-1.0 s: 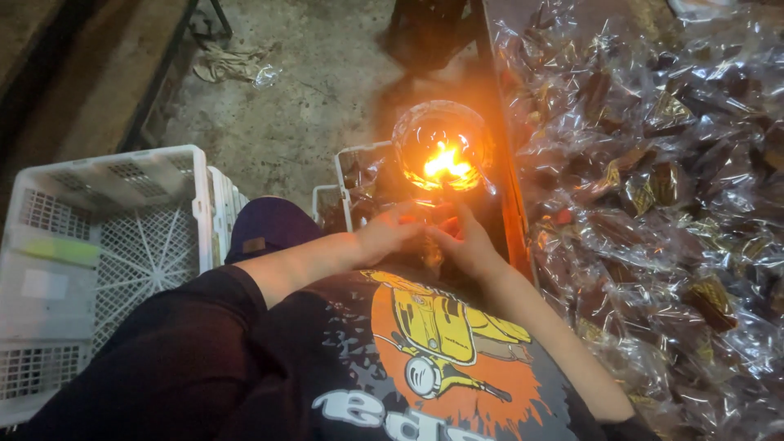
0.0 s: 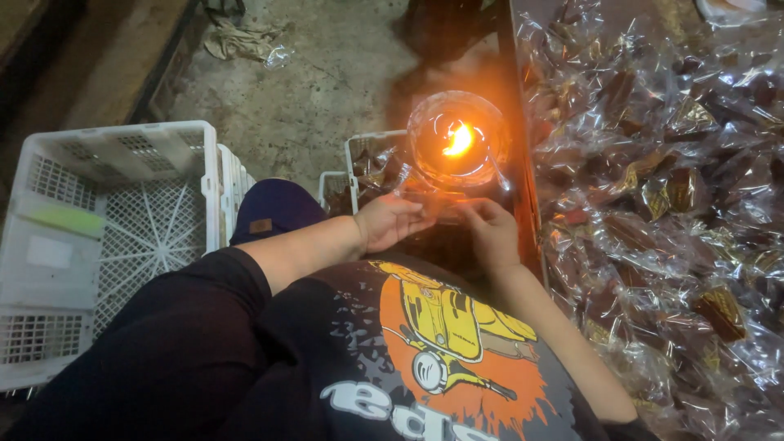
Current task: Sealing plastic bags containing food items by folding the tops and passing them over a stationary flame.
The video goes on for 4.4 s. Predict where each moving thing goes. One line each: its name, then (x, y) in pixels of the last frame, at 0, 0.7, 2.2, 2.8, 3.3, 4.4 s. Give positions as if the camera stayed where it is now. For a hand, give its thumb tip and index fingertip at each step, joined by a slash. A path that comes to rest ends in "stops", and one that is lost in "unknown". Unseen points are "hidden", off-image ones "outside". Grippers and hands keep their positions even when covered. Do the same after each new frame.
clear plastic bag of brown food: hidden hidden hidden hidden (439, 240) (439, 212)
left hand: (425, 203)/(426, 187) (420, 194)/(423, 181) (445, 249)/(443, 221) (449, 212)/(448, 220) (443, 223)/(436, 210) (425, 199)/(435, 190)
right hand: (453, 203)/(459, 208) (447, 210)/(457, 213) (473, 202)/(470, 211) (485, 193)/(479, 193) (453, 214)/(459, 215) (452, 215)/(453, 207)

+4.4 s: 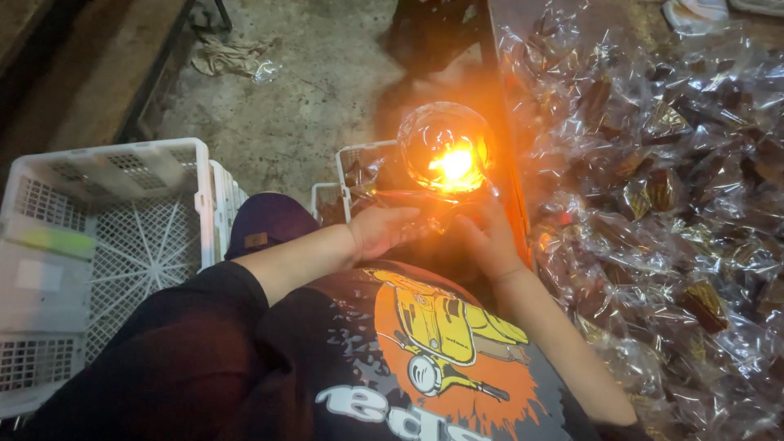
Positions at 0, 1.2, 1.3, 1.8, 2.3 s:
clear plastic bag of brown food: (434, 218) (436, 238) (437, 236) (438, 233) (436, 212)
left hand: (420, 206)/(429, 197) (427, 224)/(425, 217) (425, 223)/(424, 209) (446, 266)/(439, 222) (445, 229)/(437, 232)
right hand: (447, 220)/(448, 213) (455, 220)/(462, 193) (447, 217)/(449, 209) (473, 207)/(468, 213) (497, 197)/(487, 192)

